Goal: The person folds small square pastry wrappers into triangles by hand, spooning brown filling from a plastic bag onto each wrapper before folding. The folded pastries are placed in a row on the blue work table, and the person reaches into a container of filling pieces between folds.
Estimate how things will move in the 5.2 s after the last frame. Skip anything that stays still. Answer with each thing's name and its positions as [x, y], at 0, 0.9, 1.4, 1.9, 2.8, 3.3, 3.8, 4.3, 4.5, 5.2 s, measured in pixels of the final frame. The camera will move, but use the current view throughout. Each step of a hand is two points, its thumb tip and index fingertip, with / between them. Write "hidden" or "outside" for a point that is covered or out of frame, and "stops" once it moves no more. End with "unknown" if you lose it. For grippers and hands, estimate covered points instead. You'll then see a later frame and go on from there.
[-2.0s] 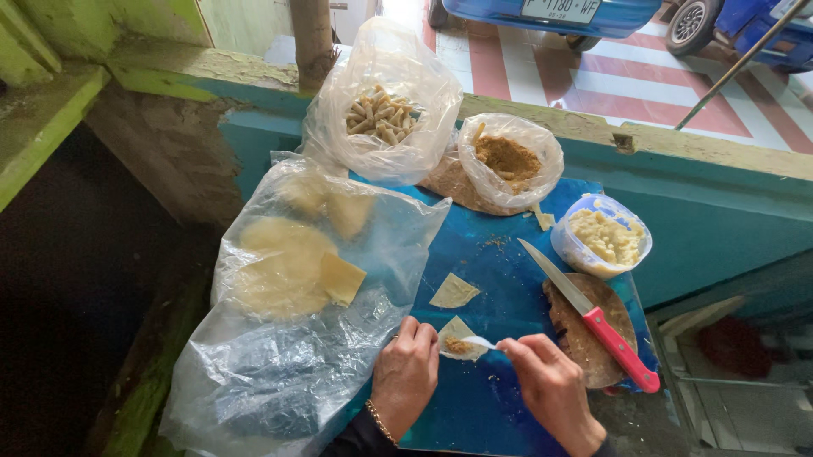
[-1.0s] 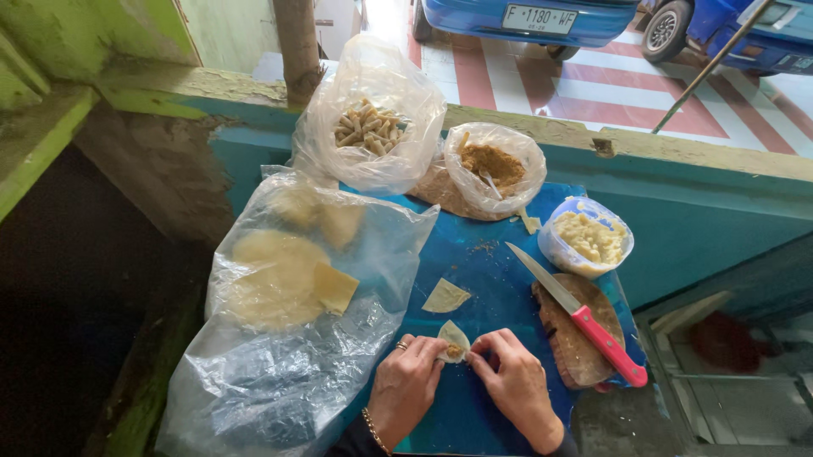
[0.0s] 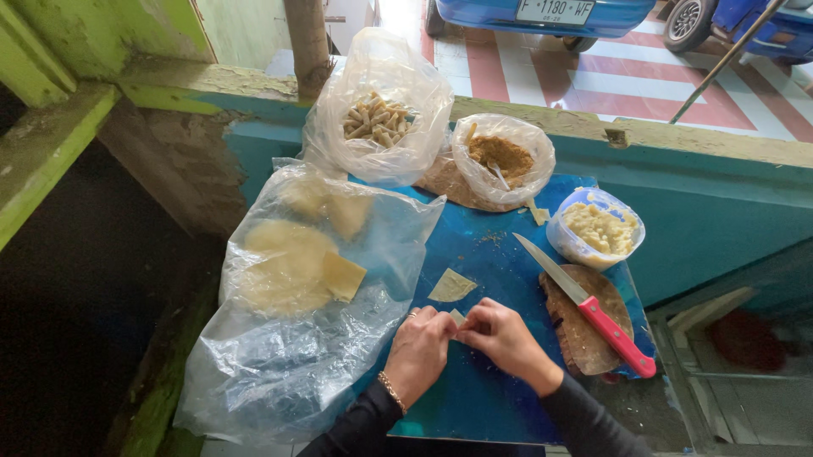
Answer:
thin pastry wrapper with filling: [456, 321] [457, 322] [460, 325] [457, 321] [453, 302] [478, 76] hidden hidden hidden hidden
thin triangular pastry wrapper: [451, 287] [451, 287] [451, 287] [451, 287] [451, 287] [451, 287] [453, 285] [473, 300] [515, 320] [467, 343]
left hand: [446, 329]/[449, 332] [454, 319]/[450, 317] [451, 323]/[450, 326] [447, 320]/[447, 319] [451, 304]/[446, 304] [433, 312]/[436, 303] [432, 297]/[431, 288] [465, 286]/[462, 281] [506, 305]/[505, 299] [448, 351]/[446, 345]
right hand: [458, 335]/[463, 331] [465, 335]/[462, 327] [468, 323]/[469, 316] [465, 330]/[468, 324] [458, 322]/[462, 294] [485, 84]/[484, 56] [468, 284]/[477, 279] [494, 267]/[495, 256] [580, 247]/[584, 230] [557, 309]/[525, 288]

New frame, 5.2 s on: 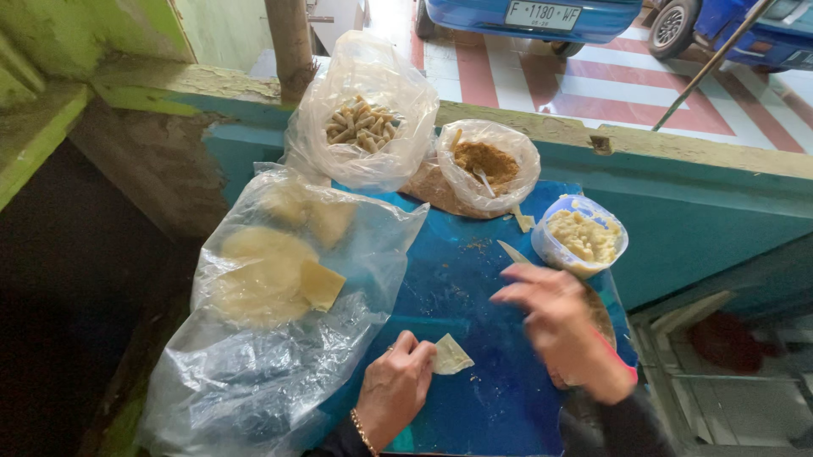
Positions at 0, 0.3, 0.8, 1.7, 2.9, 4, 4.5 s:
small white plastic spoon: [485, 183] [485, 183] [485, 183] [482, 176] [505, 165] [469, 358] [464, 360]
left hand: [431, 362]/[429, 357] [431, 363]/[427, 361] [430, 365]/[427, 366] [429, 366]/[425, 369] [430, 366]/[428, 362] [450, 350]/[436, 339] [425, 363]/[420, 355]
right hand: [541, 319]/[508, 299] [485, 354]/[447, 330] [519, 177]/[516, 163] [481, 182]/[492, 176] [526, 164]/[516, 165] [493, 366]/[480, 353] [499, 380]/[481, 360]

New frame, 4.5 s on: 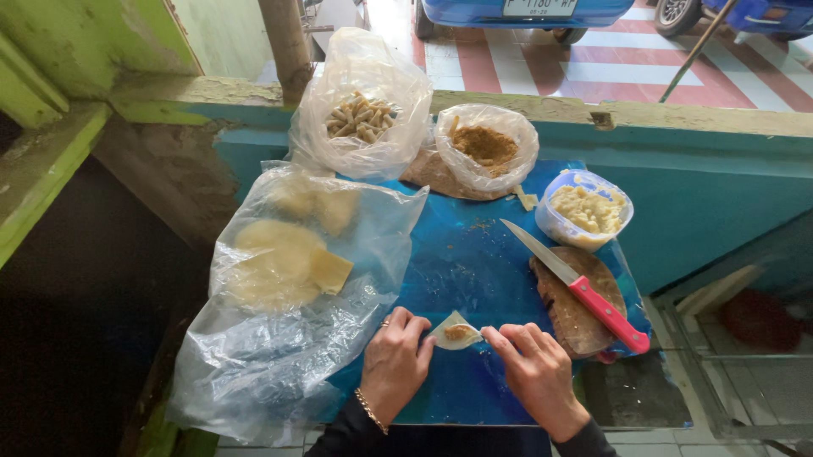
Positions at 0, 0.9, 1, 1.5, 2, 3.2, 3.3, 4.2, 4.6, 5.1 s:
small white plastic spoon: [470, 333] [518, 196] [516, 153] hidden hidden hidden hidden hidden hidden hidden
left hand: [432, 337]/[426, 329] [434, 340]/[425, 331] [434, 340]/[426, 336] [437, 343]/[432, 325] [437, 341]/[436, 334] [445, 346]/[444, 341] [446, 341]/[448, 338] [445, 336]/[445, 332] [450, 324]/[451, 323] [452, 327]/[450, 326]
right hand: [505, 349]/[485, 329] [551, 210]/[550, 207] [537, 159]/[530, 154] [474, 331]/[484, 325] [472, 342]/[483, 327] [460, 358]/[464, 343] [455, 359]/[462, 342] [457, 336]/[461, 331] [457, 333]/[463, 324] [462, 336]/[462, 332]

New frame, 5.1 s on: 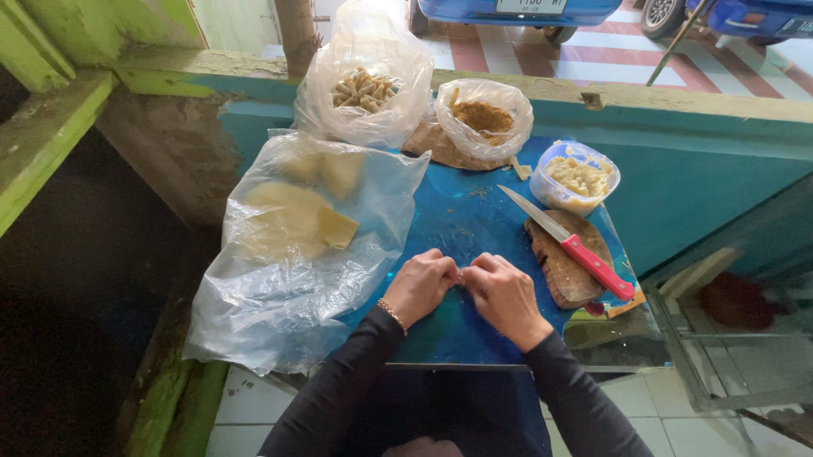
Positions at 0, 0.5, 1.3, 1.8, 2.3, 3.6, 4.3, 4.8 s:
thin triangular pastry wrapper: [459, 277] [458, 271] [451, 253] [439, 161] hidden hidden hidden hidden
small stack of yellow pastry wrappers: [337, 227] [337, 227] [337, 227] [337, 227] [335, 228] [440, 236] [446, 254] [425, 247]
left hand: [454, 277]/[452, 276] [450, 269]/[451, 270] [428, 245]/[436, 240] [433, 251]/[434, 249] [443, 271]/[442, 265] [430, 240]/[448, 237] [432, 245]/[436, 247] [411, 232]/[433, 236]
right hand: [464, 282]/[464, 278] [470, 275]/[464, 267] [453, 255]/[455, 251] [447, 160]/[448, 161] [345, 232]/[319, 213] [442, 253]/[447, 244] [463, 244]/[465, 243] [421, 286]/[428, 248]

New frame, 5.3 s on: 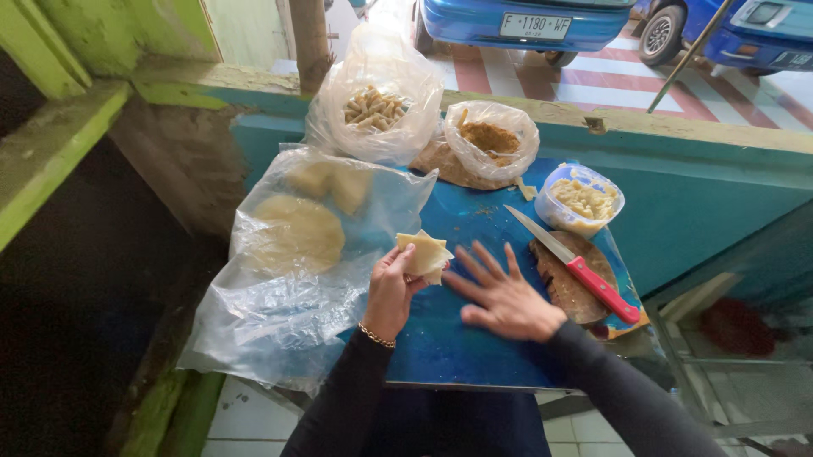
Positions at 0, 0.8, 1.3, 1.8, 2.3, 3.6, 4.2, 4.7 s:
small stack of yellow pastry wrappers: [424, 255] [438, 255] [441, 255] [449, 262] [436, 269] [454, 266] [420, 256] [425, 258]
thin triangular pastry wrapper: hidden hidden hidden hidden [464, 259] [474, 275] stops
thin triangular pastry wrapper: hidden hidden hidden hidden hidden hidden [506, 257] [461, 291]
left hand: [410, 246]/[425, 241] [409, 243]/[435, 239] [417, 243]/[454, 245] [429, 254]/[449, 253] [419, 253]/[437, 248] [451, 276]/[459, 256] [411, 258]/[415, 236] [415, 259]/[421, 238]
right hand: [460, 318]/[447, 274] [506, 203]/[505, 204] [445, 282]/[445, 266] [459, 268]/[455, 259] [487, 248]/[479, 244] [464, 274]/[460, 271] [513, 253]/[508, 252] [478, 311]/[466, 297]

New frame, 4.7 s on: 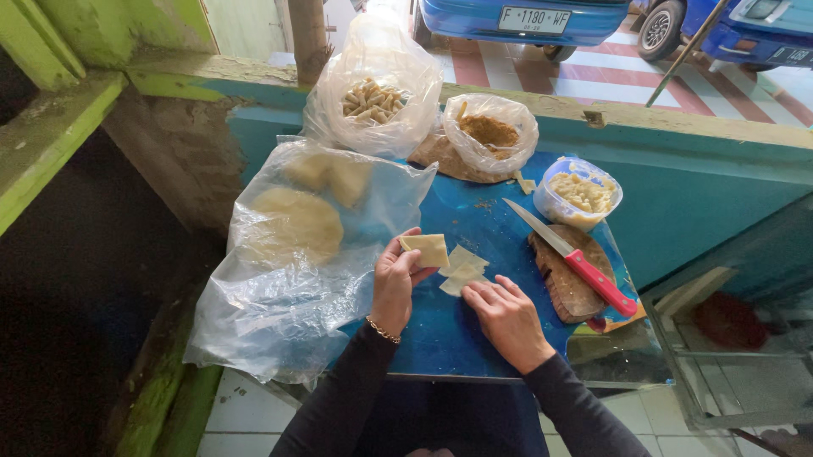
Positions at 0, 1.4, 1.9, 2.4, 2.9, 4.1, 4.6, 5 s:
small stack of yellow pastry wrappers: [424, 250] [461, 259] [463, 267] [463, 267] [459, 252] [447, 265] [471, 278] [467, 278]
thin triangular pastry wrapper: hidden hidden hidden hidden [500, 251] [467, 307] stops
left hand: [415, 251]/[420, 230] [453, 263]/[456, 265] [454, 264]/[459, 265] [458, 267]/[461, 267] [433, 252]/[435, 254] [435, 254]/[438, 258] [466, 279]/[468, 274] [464, 275]/[460, 272]
right hand: [477, 303]/[466, 289] [464, 273]/[464, 267] [478, 268]/[470, 267] [480, 267]/[472, 268] [523, 257]/[518, 258] [476, 300]/[480, 290] [486, 277]/[476, 272] [476, 293]/[475, 278]

